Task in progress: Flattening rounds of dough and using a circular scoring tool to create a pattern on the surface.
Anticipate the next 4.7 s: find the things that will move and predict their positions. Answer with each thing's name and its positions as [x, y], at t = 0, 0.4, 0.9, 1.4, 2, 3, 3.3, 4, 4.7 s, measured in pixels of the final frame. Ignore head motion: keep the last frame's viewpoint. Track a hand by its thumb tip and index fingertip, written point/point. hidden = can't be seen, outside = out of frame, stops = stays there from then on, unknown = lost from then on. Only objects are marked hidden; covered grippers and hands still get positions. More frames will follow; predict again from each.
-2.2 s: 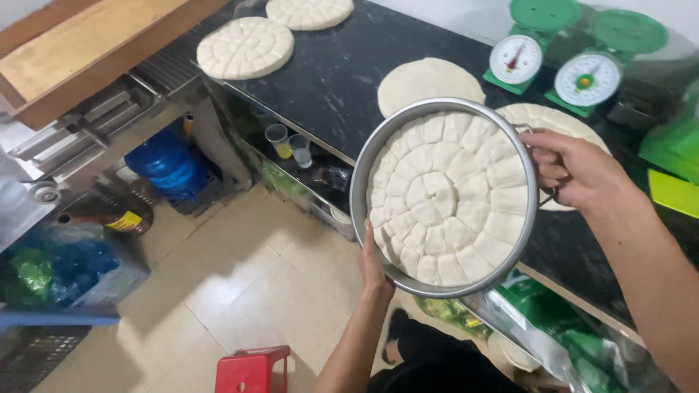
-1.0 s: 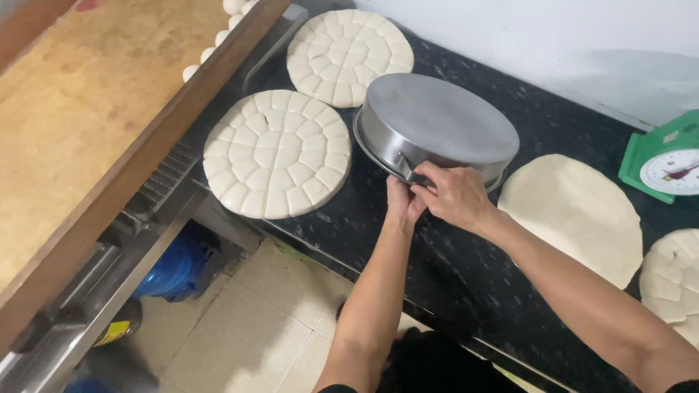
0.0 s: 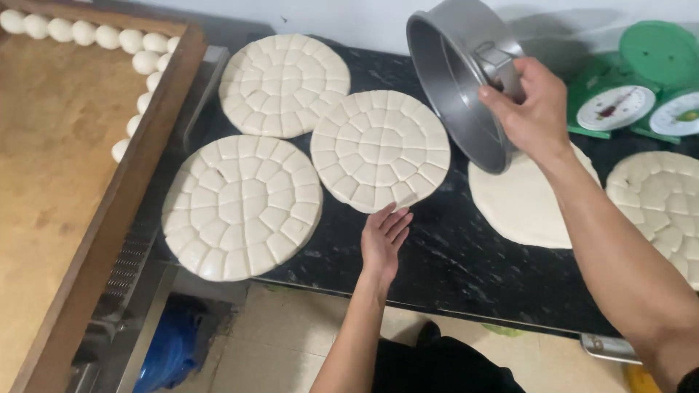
round metal pan: [464, 85] [681, 172] outside outside outside stops
plain dough round: [530, 199] [530, 199] [530, 199] [530, 199] [582, 180] [543, 151] [547, 164] [551, 180] [564, 236]
left hand: [376, 212]/[392, 203] [523, 200]/[517, 184] outside outside [477, 136]/[460, 131] [500, 146]/[486, 130] [492, 166]/[487, 152] [505, 186]/[505, 171] [519, 252]/[504, 229]
right hand: [480, 95]/[492, 81] outside outside outside [580, 153]/[581, 135] [541, 149]/[527, 142] [561, 185]/[539, 173] [571, 214]/[540, 200] [591, 263]/[552, 231]

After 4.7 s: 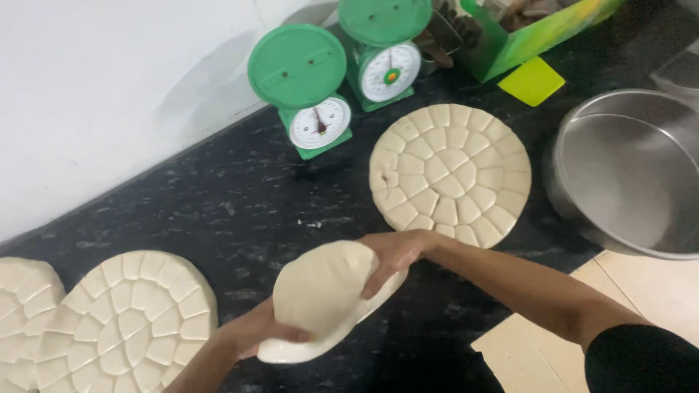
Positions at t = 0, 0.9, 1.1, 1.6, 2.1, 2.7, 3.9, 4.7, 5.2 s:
plain dough round: [328, 299] outside outside [664, 160] [632, 163] [632, 163] [632, 163] [666, 164] [634, 171]
lime green dough scraper: [532, 82] [532, 82] [532, 82] [532, 82] [513, 68] [435, 132] [585, 132] [653, 46] [652, 47]
left hand: [309, 333]/[309, 283] outside [688, 118]/outside [588, 190]/[596, 180] [454, 242]/[449, 227] [290, 275]/[273, 268] [310, 262]/[296, 252] [601, 133]/[584, 115] [629, 139]/[608, 112]
right hand: [368, 298]/[335, 273] outside outside [662, 154]/[646, 146] [507, 81]/[533, 57] [436, 118]/[430, 109] [577, 130]/[573, 115] [634, 44]/[623, 48] [634, 108]/[623, 104]

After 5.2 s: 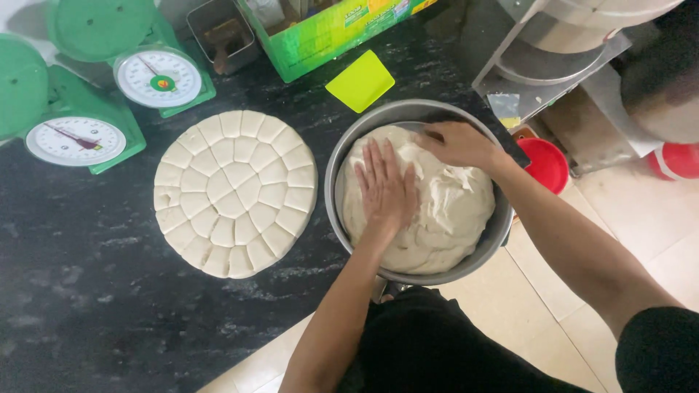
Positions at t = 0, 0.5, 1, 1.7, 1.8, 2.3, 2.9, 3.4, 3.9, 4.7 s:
plain dough round: [418, 202] [424, 201] [424, 200] [413, 200] [412, 198] [418, 199] [414, 211] [419, 208] [417, 205] [429, 186]
left hand: [409, 169]/[384, 140] [377, 148]/[361, 156] [401, 197]/[394, 175] [384, 174]/[364, 145] [392, 174]/[377, 143] [386, 179]/[380, 150] [430, 218]/[424, 181] [420, 178]/[400, 148] [396, 176]/[379, 145] [334, 233]/[320, 207]
right hand: [420, 133]/[423, 124] [415, 166]/[416, 146] [450, 183]/[451, 159] [411, 157]/[409, 129] [396, 167]/[392, 136] [392, 178]/[396, 136] [420, 190]/[431, 151] [409, 175]/[412, 139] [396, 164]/[393, 135] [381, 235]/[354, 210]

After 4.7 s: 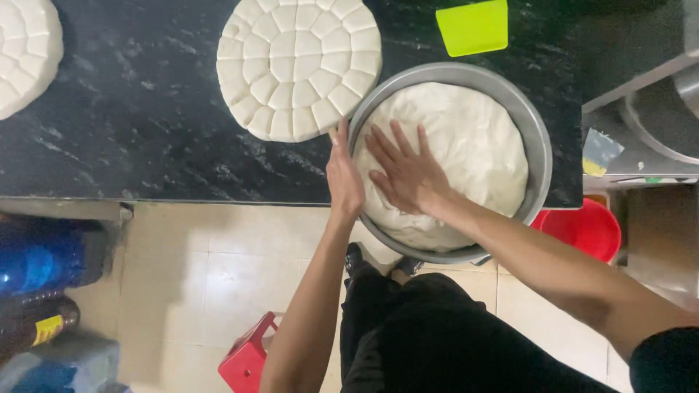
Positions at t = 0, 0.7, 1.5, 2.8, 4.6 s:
plain dough round: [442, 166] [432, 167] [425, 172] [437, 182] [497, 216]
left hand: [333, 138]/[341, 116] [337, 145]/[343, 123] [351, 148]/[346, 121] [438, 156]/[440, 112] [512, 150]/[537, 137]
right hand: [371, 176]/[367, 141] [369, 192]/[356, 148] [405, 187]/[407, 144] [437, 159]/[455, 119] unknown

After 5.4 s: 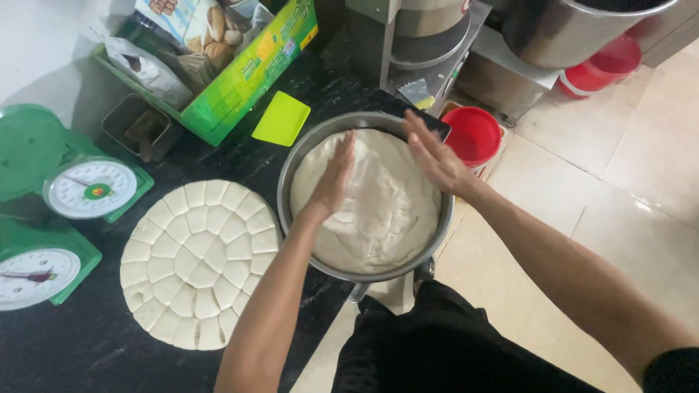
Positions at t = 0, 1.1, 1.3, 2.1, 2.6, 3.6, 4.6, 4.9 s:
left hand: [360, 165]/[358, 140] [361, 158]/[355, 125] [359, 158]/[353, 126] [369, 163]/[344, 140] [363, 169]/[356, 136] [352, 154]/[353, 128] [290, 173]/[297, 149] [266, 213]/[266, 186]
right hand: [409, 144]/[407, 119] [364, 162]/[365, 126] [364, 167]/[369, 128] [394, 114]/[387, 93] [364, 176]/[366, 138] [357, 163]/[364, 129] [342, 193]/[339, 158] [341, 206]/[335, 170]

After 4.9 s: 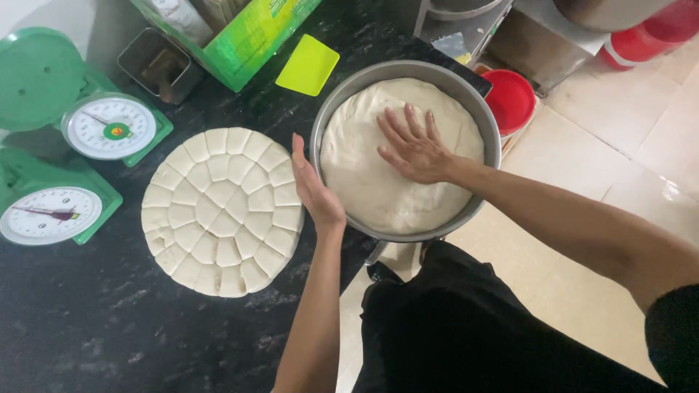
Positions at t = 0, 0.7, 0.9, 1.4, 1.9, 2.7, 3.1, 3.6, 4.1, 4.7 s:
round metal pan: [405, 151] [405, 151] [405, 151] [409, 145] [440, 122] [581, 11] outside outside outside outside
plain dough round: [402, 156] [409, 158] [412, 159] [424, 148] [454, 126] [586, 10] outside outside hidden hidden
left hand: [305, 160]/[302, 133] [303, 203]/[284, 182] [345, 240]/[315, 231] [456, 225]/[423, 230] [520, 174]/[470, 186] [541, 51]/[525, 55] [534, 15]/[522, 7] [482, 9]/[459, 0] [446, 53]/[418, 57] [455, 43]/[425, 48]
right hand: [376, 162]/[372, 123] [397, 214]/[361, 189] [380, 168]/[344, 141] [329, 120]/[315, 110] [471, 51]/[472, 48] [642, 12]/[633, 24] [644, 2]/[633, 11] outside outside [492, 43]/[481, 40]

